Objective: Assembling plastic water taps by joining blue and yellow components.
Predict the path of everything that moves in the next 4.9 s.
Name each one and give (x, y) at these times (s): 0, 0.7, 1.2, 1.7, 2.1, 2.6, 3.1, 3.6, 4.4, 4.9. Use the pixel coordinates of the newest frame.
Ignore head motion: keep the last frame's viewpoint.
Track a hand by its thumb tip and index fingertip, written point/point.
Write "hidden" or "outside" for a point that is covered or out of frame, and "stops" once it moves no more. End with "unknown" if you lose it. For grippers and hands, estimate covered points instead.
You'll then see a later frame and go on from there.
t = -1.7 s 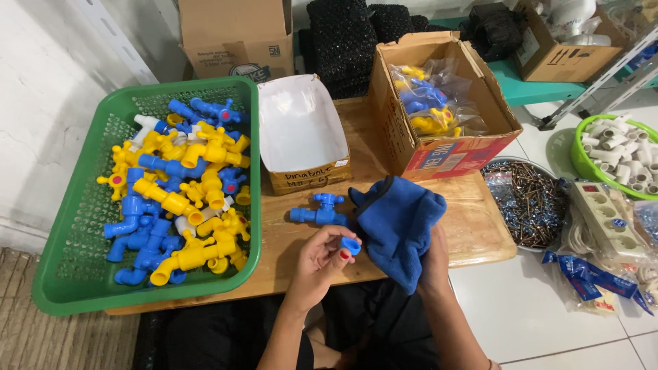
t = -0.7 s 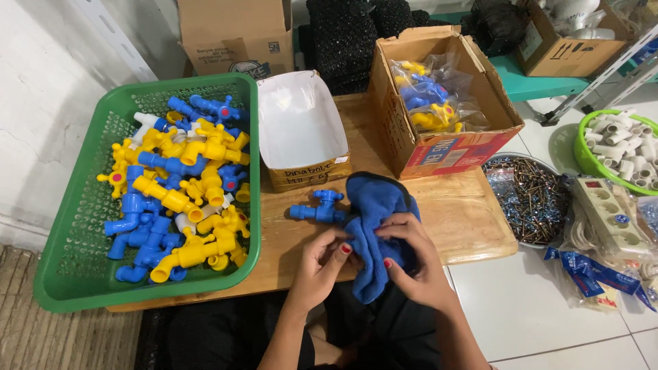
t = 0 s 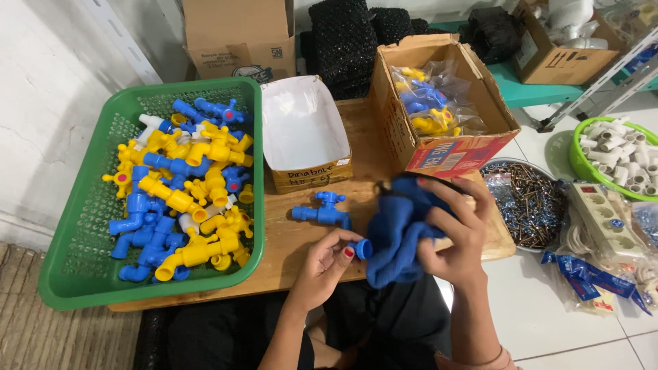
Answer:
left hand: (353, 250)/(365, 243) (346, 248)/(353, 244) (355, 242)/(348, 254) (358, 249)/(363, 245) (354, 245)/(351, 259) (354, 244)/(357, 245) (362, 249)/(348, 261) (351, 258)/(359, 241) (359, 239)/(365, 255) (367, 251)/(360, 240)
right hand: (428, 234)/(428, 234) (390, 231)/(380, 233) (362, 252)/(366, 245) (373, 248)/(373, 245) (379, 254)/(373, 236) (367, 249)/(358, 233) (361, 254)/(360, 235) (375, 259)/(365, 222) (374, 243)/(361, 235) (390, 241)/(378, 221)

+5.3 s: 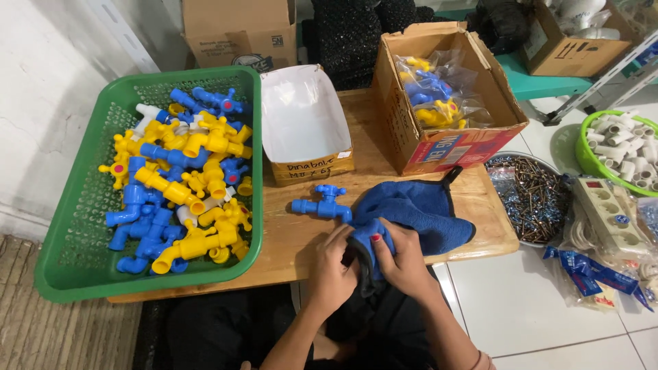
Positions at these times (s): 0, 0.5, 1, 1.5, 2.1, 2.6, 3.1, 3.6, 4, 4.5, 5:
blue cloth with black trim: (403, 222) (408, 218) (407, 220) (407, 220) (473, 231) (516, 257) (468, 225) (471, 226) stops
small blue tap nozzle: (356, 237) (350, 236) hidden hidden (360, 238) (393, 222) (388, 198) (392, 182) (387, 185) stops
blue plastic tap: (325, 206) (325, 206) (325, 206) (325, 206) (325, 206) (325, 206) (325, 206) (325, 206) (325, 206) (325, 206) (334, 219)
left hand: (359, 249)/(365, 235) (358, 249)/(346, 237) (351, 245)/(359, 225) (367, 254)/(363, 246) (366, 248)/(366, 231) (396, 228)/(398, 213) (385, 208)/(388, 194) (386, 189)/(392, 177) (379, 195)/(384, 178) (365, 202)/(356, 171) (339, 230)/(311, 197)
right hand: (374, 234)/(378, 245) (397, 222)/(376, 215) (371, 244)/(365, 231) (387, 227)/(387, 241) (499, 239)/(506, 223) (541, 240)/(534, 211) (418, 199)/(416, 187) (420, 200)/(415, 185) (421, 201)/(415, 186) (423, 202)/(418, 188) (424, 205)/(419, 190)

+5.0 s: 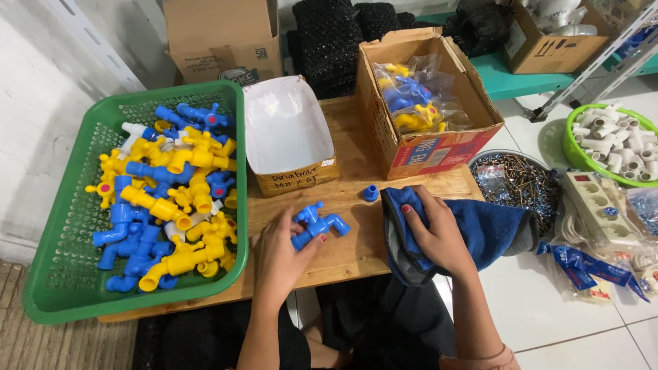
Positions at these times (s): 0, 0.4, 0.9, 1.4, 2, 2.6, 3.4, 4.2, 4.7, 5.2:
blue cloth with black trim: (454, 230) (456, 231) (455, 231) (394, 246) (395, 243) (395, 242) (391, 244) (392, 243) stops
blue plastic tap: (317, 226) (308, 228) (317, 229) (318, 246) (332, 250) (334, 253) (329, 247) stops
left hand: (324, 237)/(296, 206) (326, 240)/(303, 220) (335, 234)/(323, 215) (352, 260)/(336, 234) (352, 264)/(338, 241) (352, 268)/(343, 243) (352, 261)/(343, 234) (354, 264)/(344, 241) (353, 264)/(345, 236) (351, 262)/(345, 233)
right hand: (406, 208)/(402, 194) (413, 205)/(404, 199) (411, 205)/(403, 201) (356, 237)/(363, 198) (368, 222)/(357, 201) (372, 215)/(361, 197) (355, 231)/(351, 201) (360, 226)/(348, 207) (369, 213)/(356, 195) (364, 211)/(355, 200)

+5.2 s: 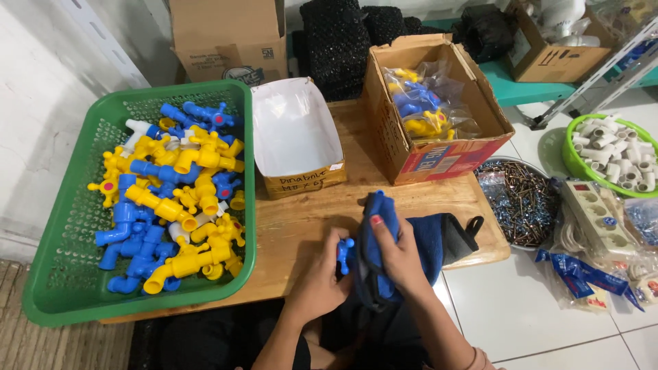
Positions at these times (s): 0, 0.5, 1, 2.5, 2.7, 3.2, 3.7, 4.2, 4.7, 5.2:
blue cloth with black trim: (403, 247) (403, 253) (401, 260) (392, 256) (398, 256) (396, 256) (396, 253) (401, 248) (397, 253) (395, 253)
blue plastic tap: (344, 253) (348, 239) (329, 240) (330, 237) (339, 244) stops
left hand: (359, 269)/(354, 240) (352, 264)/(333, 214) (322, 236)/(332, 215) (343, 258)/(318, 209) (342, 270)/(327, 217) (352, 265)/(325, 208) (358, 267)/(339, 226) (352, 261)/(335, 233) (358, 265)/(338, 239) (360, 270)/(340, 237)
right hand: (374, 217)/(364, 205) (382, 243)/(373, 208) (355, 277)/(341, 248) (350, 247)/(342, 223) (365, 243)/(348, 232) (358, 237)/(348, 226) (355, 250)/(354, 208) (373, 229)/(354, 208) (355, 243)/(352, 218) (356, 256)/(349, 213)

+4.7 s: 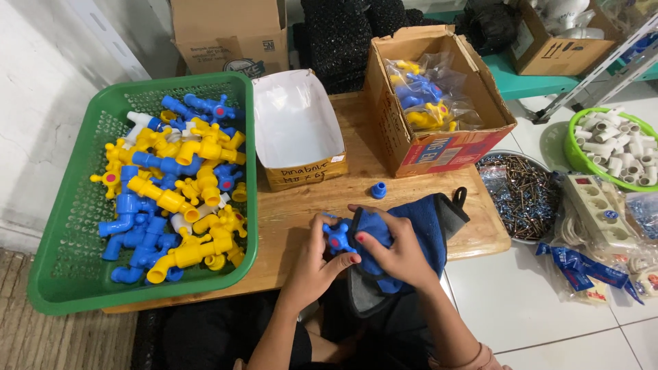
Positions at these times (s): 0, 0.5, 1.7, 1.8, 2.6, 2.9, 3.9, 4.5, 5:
blue plastic tap: (340, 235) (339, 235) (347, 229) (349, 229) (331, 237) (322, 240) (304, 214) (301, 211) (307, 215)
left hand: (359, 256)/(339, 231) (361, 262)/(341, 230) (345, 253)/(355, 231) (349, 254)/(354, 230) (325, 258)/(313, 226) (318, 257)/(310, 238) (316, 242)/(293, 222) (310, 239)/(290, 219) (307, 240)/(298, 221)
right hand: (356, 234)/(353, 211) (357, 248)/(350, 205) (366, 217)/(373, 232) (370, 221)/(359, 211) (380, 206)/(357, 211) (402, 206)/(373, 197) (388, 219)/(366, 215) stops

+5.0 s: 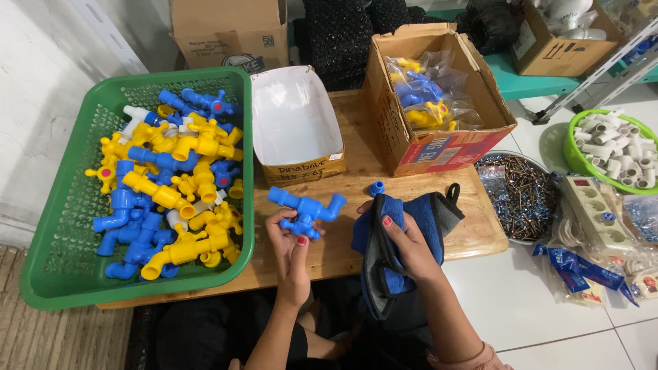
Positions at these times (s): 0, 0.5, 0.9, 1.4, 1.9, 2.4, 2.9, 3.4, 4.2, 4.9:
blue plastic tap: (305, 212) (339, 241) (340, 237) (343, 234) (343, 237) (339, 242) (339, 245) (341, 243) (343, 251) (345, 235)
left hand: (304, 236)/(296, 218) (331, 256)/(328, 239) (341, 258)/(340, 228) (336, 250)/(340, 225) (335, 244)/(334, 238) (325, 243)/(332, 239) (324, 242)/(330, 241) (326, 246)/(332, 237) (316, 246)/(329, 243) (342, 245)/(339, 240)
right hand: (383, 217)/(361, 212) (368, 232)/(355, 196) (345, 242)/(335, 205) (341, 250)/(342, 225) (344, 259)/(342, 227) (346, 257)/(341, 225) (350, 254)/(344, 216) (352, 246)/(343, 226) (347, 275)/(345, 245) (346, 243)/(350, 232)

